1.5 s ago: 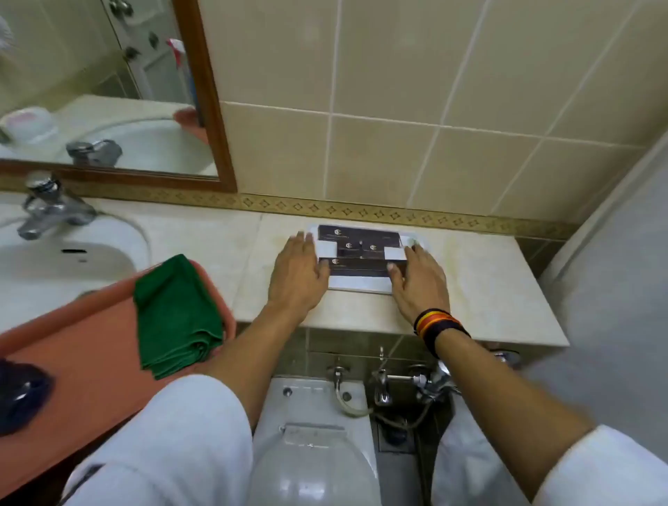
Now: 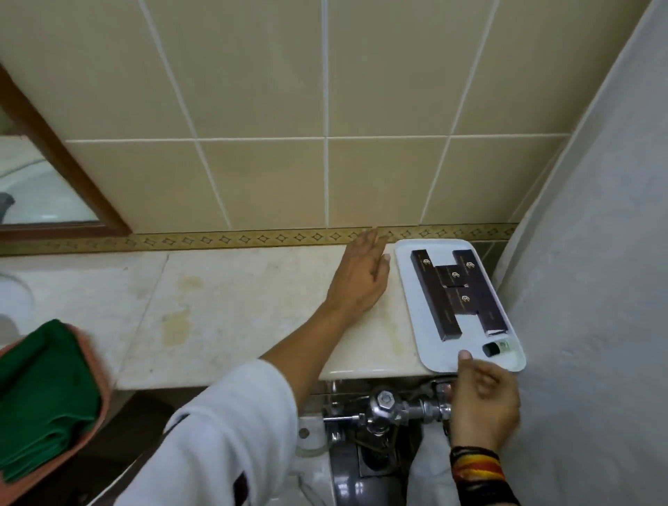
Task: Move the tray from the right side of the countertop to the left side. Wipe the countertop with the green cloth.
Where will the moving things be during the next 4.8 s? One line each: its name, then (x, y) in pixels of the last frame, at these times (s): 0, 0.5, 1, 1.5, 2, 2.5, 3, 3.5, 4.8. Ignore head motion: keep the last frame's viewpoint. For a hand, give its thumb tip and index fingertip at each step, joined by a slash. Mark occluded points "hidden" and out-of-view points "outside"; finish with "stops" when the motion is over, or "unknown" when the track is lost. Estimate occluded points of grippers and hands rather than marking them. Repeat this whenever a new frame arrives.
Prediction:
green cloth: (43, 396) (43, 396) (35, 385) (226, 317) (311, 299) (371, 320) (276, 307) (260, 306) (148, 303)
left hand: (384, 255)/(382, 235) (57, 319)/(54, 284) (10, 385)/(13, 371) (197, 287)/(204, 268) (254, 316)/(257, 287) (255, 318)/(258, 290) (243, 313)/(243, 285) (275, 293)/(262, 271) (345, 263)/(340, 250)
right hand: (465, 355)/(476, 361) (102, 359)/(112, 301) (21, 431)/(26, 397) (239, 367)/(240, 321) (281, 281)/(304, 256) (354, 299)/(373, 277) (299, 287)/(310, 274) (332, 290)/(347, 283) (474, 373)/(499, 370)

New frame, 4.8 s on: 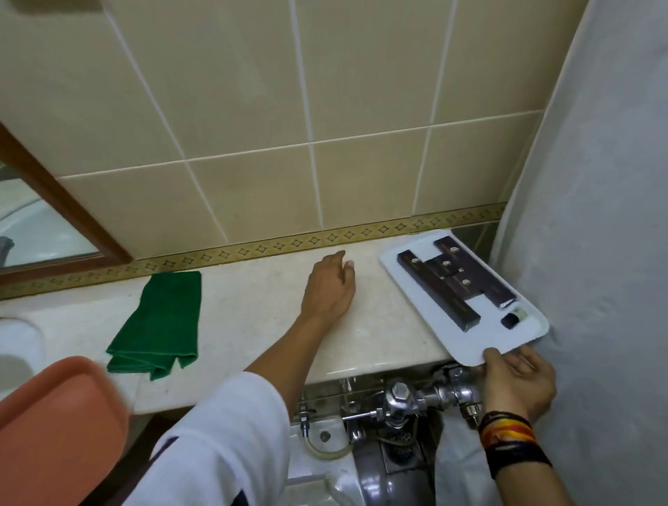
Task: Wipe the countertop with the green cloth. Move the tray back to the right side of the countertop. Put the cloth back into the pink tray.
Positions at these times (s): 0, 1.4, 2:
white tray with dark toiletry boxes: (462, 295) (298, 299) (298, 299)
green cloth: (162, 324) (144, 331) outside
left hand: (348, 262)/(341, 251) (150, 302)/(142, 307) outside
right hand: (487, 353)/(511, 347) (154, 353)/(171, 330) (45, 478)/(67, 428)

